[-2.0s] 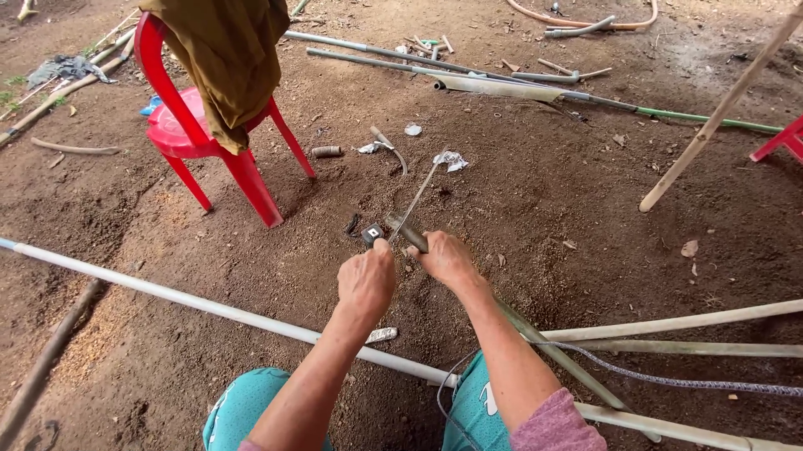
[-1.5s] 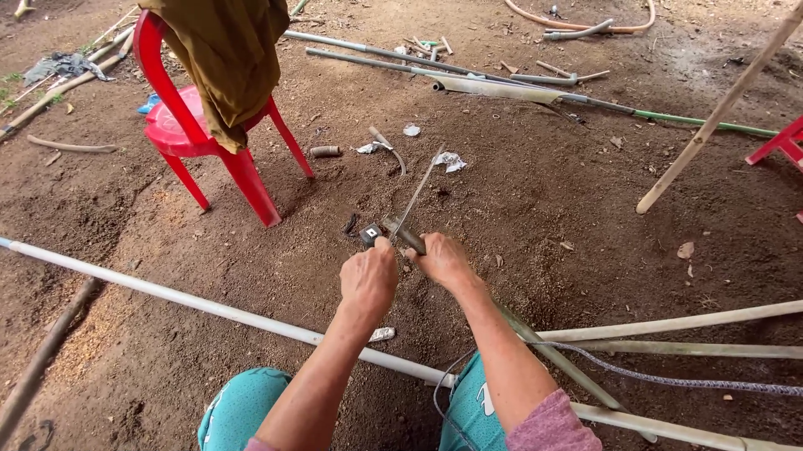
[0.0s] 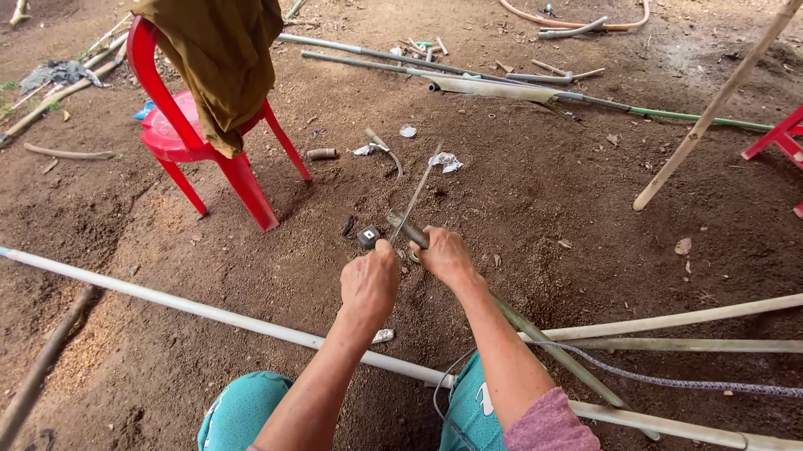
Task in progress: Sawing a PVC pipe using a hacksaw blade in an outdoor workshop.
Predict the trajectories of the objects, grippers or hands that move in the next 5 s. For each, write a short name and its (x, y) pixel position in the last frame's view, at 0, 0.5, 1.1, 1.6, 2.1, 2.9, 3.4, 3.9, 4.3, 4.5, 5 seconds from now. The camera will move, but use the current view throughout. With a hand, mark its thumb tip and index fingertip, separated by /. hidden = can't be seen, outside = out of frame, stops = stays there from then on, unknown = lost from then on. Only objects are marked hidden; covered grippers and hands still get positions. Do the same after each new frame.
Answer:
thin metal hacksaw blade: (417, 193) (414, 196) (405, 208) stops
left hand: (378, 260)/(383, 267) (375, 266)/(380, 272) (365, 279)/(372, 284) (366, 283)/(372, 289) (369, 273)/(375, 279) (376, 270)/(381, 276) stops
right hand: (416, 242)/(423, 248) (417, 244)/(421, 248) (415, 248)/(420, 250) (419, 244)/(425, 246) (418, 248)/(425, 247) (425, 250)/(428, 252) (426, 249)/(429, 251) (420, 252)/(425, 256) (421, 253)/(426, 256) (414, 259)/(418, 262) (414, 255)/(421, 257)

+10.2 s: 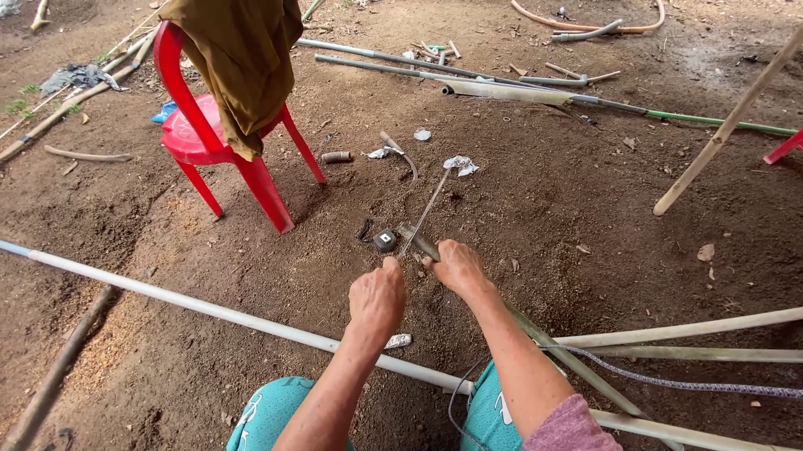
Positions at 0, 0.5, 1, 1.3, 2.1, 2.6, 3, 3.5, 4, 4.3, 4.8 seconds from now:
right hand: (432, 258)/(439, 260) (433, 258)/(439, 260) (430, 264)/(438, 265) (430, 261)/(437, 269) (421, 272)/(429, 275) (430, 265)/(431, 267) (423, 261)/(430, 265) (418, 259)/(426, 266) (419, 253)/(427, 261) (420, 259)/(426, 264) (423, 254)/(427, 257)

